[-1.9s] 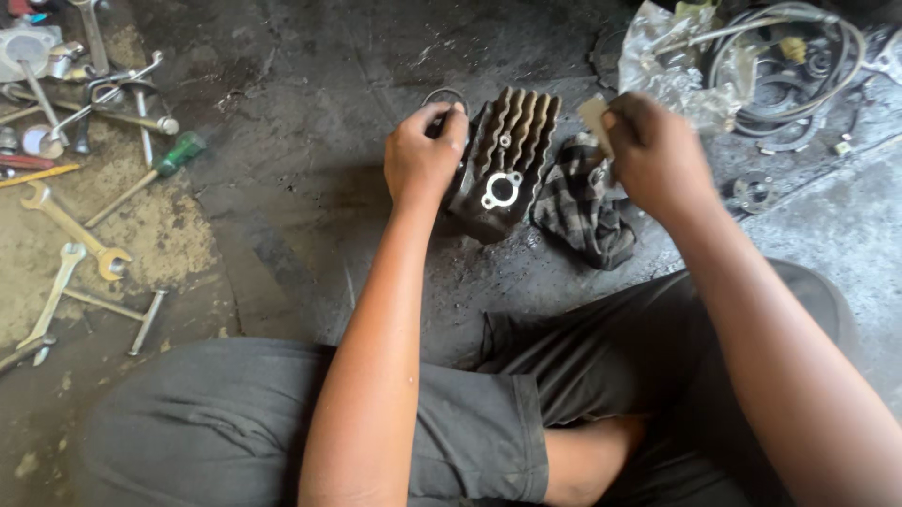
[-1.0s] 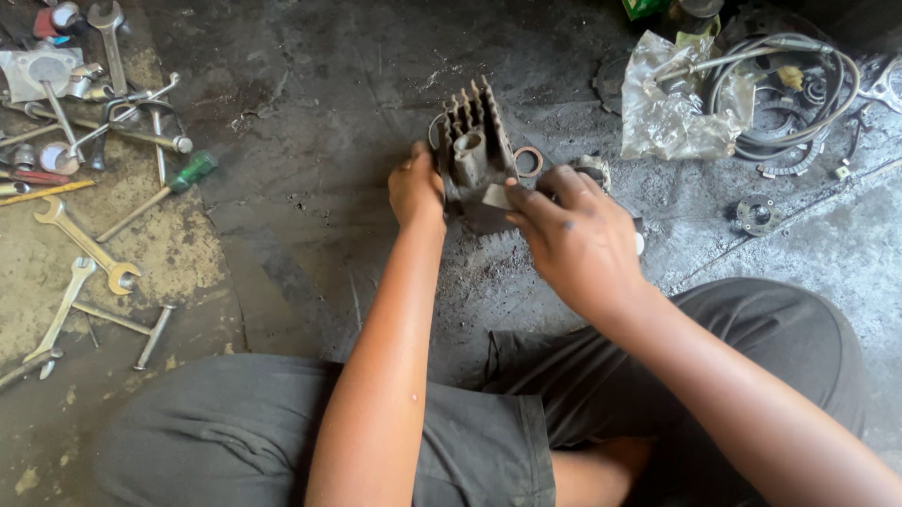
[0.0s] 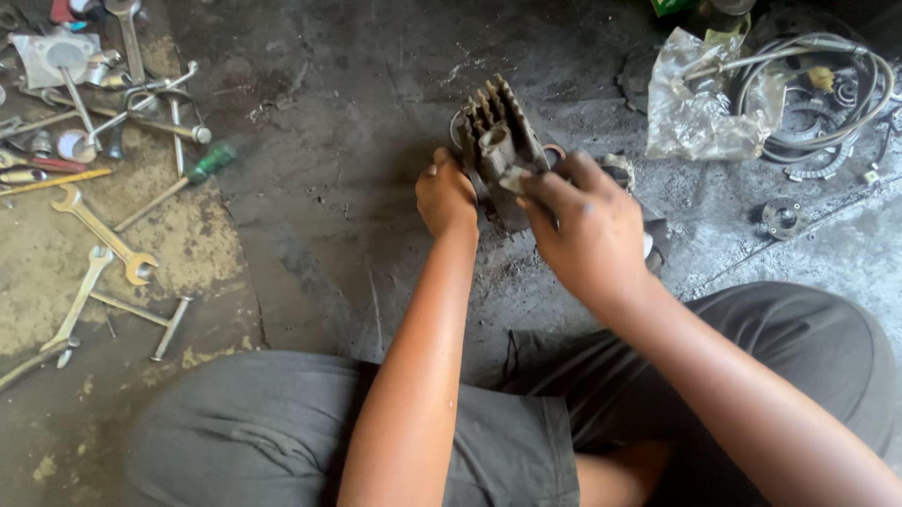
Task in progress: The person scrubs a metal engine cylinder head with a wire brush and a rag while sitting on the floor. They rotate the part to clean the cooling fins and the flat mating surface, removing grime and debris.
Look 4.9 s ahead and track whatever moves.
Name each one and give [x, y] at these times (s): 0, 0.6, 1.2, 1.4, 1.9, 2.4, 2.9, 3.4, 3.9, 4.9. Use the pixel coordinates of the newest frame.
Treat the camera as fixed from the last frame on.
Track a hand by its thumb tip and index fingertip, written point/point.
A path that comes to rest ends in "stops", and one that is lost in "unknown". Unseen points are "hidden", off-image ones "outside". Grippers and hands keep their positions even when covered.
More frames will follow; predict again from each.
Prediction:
finned metal engine cylinder: [500, 152] [496, 156] [498, 157] [492, 153] [504, 157] [499, 177] [502, 180] [498, 183] [487, 176] [494, 203]
small flat abrasive scraper piece: [516, 180] [521, 158] [526, 169] [519, 163] [532, 180] [557, 198] [560, 203] [540, 177] [513, 167] [573, 146]
left hand: [439, 152]/[450, 168] [435, 160]/[447, 161] [434, 162]/[450, 165] [433, 160]/[448, 162] [430, 163]/[440, 165] [436, 163]/[452, 164] [438, 164]/[454, 164] [432, 169]/[448, 166] [423, 172]/[441, 167] [461, 146]/[470, 135]
right hand: [526, 204]/[524, 188] [531, 183]/[527, 162] [533, 195]/[526, 172] [526, 185]/[523, 165] [546, 195]/[554, 179] [575, 219]/[577, 199] [572, 217]/[570, 203] [549, 194]/[550, 179] [529, 179]/[528, 169] [567, 166]/[574, 162]

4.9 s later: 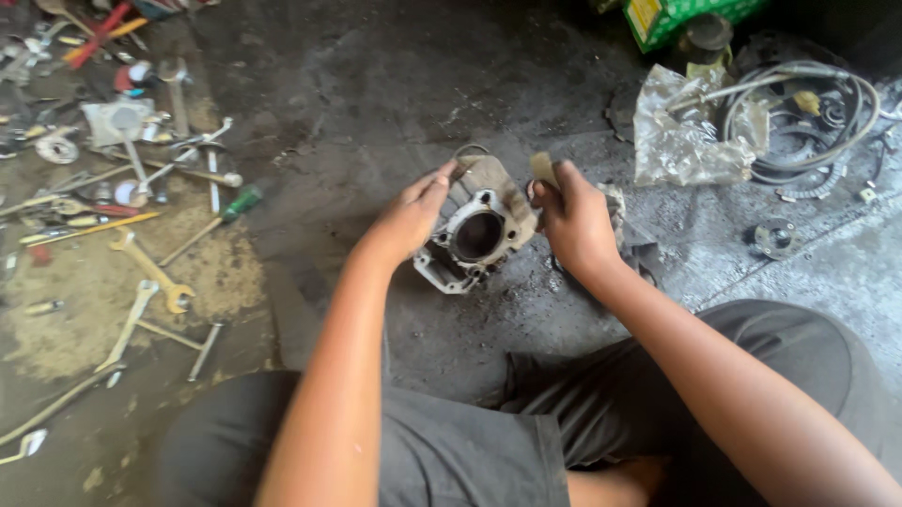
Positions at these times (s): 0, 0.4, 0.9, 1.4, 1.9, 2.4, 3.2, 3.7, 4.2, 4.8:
finned metal engine cylinder: [476, 225] [487, 229] [478, 201] [481, 216] [481, 219] [477, 218] [477, 213] [484, 207] [484, 212] [481, 202]
left hand: [441, 176]/[452, 165] [443, 219]/[453, 196] [426, 203]/[436, 181] [433, 203]/[441, 178] [436, 206]/[444, 178] [432, 207]/[438, 180] [431, 205]/[414, 155] [432, 202]/[418, 157] stops
right hand: [538, 189]/[546, 185] [549, 224]/[536, 186] [436, 267]/[441, 258] [512, 223]/[507, 220] [518, 210]/[522, 215] [498, 203]/[510, 217] [485, 203]/[488, 209] [468, 235]/[476, 243] [481, 217]/[492, 224] [478, 209]/[486, 218]

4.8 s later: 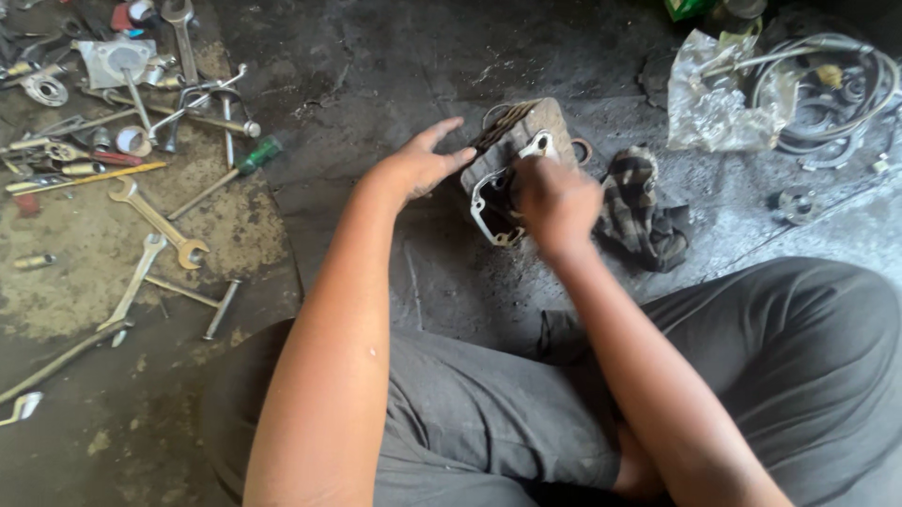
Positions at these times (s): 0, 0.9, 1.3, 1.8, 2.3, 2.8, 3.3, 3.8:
left hand: [472, 158]/[457, 124] [472, 157]/[472, 127] [481, 156]/[478, 123] [480, 160]/[486, 134] [485, 158]/[494, 139] [487, 156]/[496, 136] [487, 158]/[496, 137] [473, 162]/[484, 141]
right hand: [525, 164]/[532, 173] [531, 169]/[537, 176] [527, 172]/[536, 186] [530, 173]/[544, 183] [531, 172]/[544, 183] [505, 191]/[518, 202] [539, 166]/[544, 180] [544, 153]/[551, 166]

